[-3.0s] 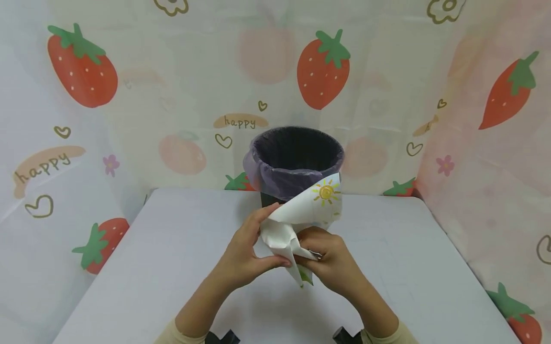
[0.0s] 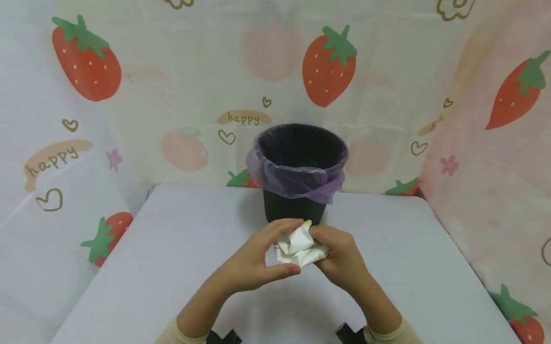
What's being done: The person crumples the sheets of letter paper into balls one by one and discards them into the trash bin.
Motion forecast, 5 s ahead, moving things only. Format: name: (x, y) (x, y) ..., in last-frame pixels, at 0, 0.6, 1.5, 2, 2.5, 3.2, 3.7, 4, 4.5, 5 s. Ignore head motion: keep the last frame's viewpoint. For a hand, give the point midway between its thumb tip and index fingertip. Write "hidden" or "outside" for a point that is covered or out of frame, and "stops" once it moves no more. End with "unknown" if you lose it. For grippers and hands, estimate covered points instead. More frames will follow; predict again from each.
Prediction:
white letter paper with colorful border: (300, 246) (300, 241) (293, 236) (303, 239) (302, 244) (297, 231) (299, 238) (301, 238) stops
left hand: (297, 240) (295, 238) (286, 236) (295, 236) (296, 235) (287, 232) (289, 240) (288, 240) (292, 239) (287, 235)
right hand: (301, 241) (303, 233) (292, 231) (300, 233) (303, 234) (298, 225) (293, 236) (295, 235) (302, 234) (300, 236)

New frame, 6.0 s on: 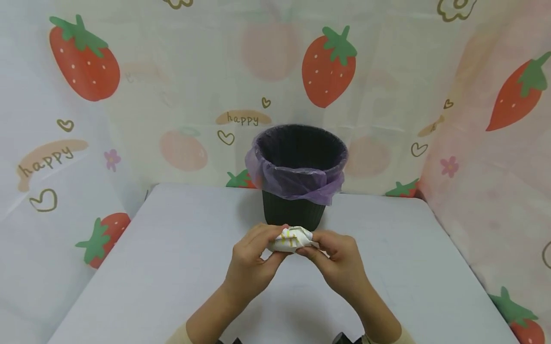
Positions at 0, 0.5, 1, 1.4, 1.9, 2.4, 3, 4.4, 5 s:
white letter paper with colorful border: (293, 239) (288, 242) (294, 238) (290, 230) (292, 238) (291, 232) (290, 234) (301, 225) (305, 220)
left hand: (286, 235) (283, 239) (283, 227) (284, 228) (288, 232) (286, 230) (285, 227) (274, 221) (253, 176)
right hand: (293, 242) (302, 245) (295, 241) (295, 234) (292, 238) (293, 235) (287, 235) (302, 227) (308, 223)

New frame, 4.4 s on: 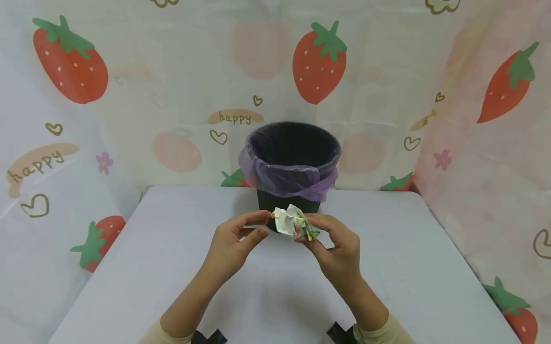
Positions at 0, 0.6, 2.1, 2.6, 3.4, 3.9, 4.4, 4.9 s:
white letter paper with colorful border: (294, 223) (299, 217) (309, 210) (311, 181) (310, 123) (304, 101) (299, 111) (296, 116)
left hand: (268, 219) (246, 174) (258, 152) stops
right hand: (296, 224) (301, 220) (311, 213) (315, 186) (311, 130) (301, 110) (297, 113) (293, 118)

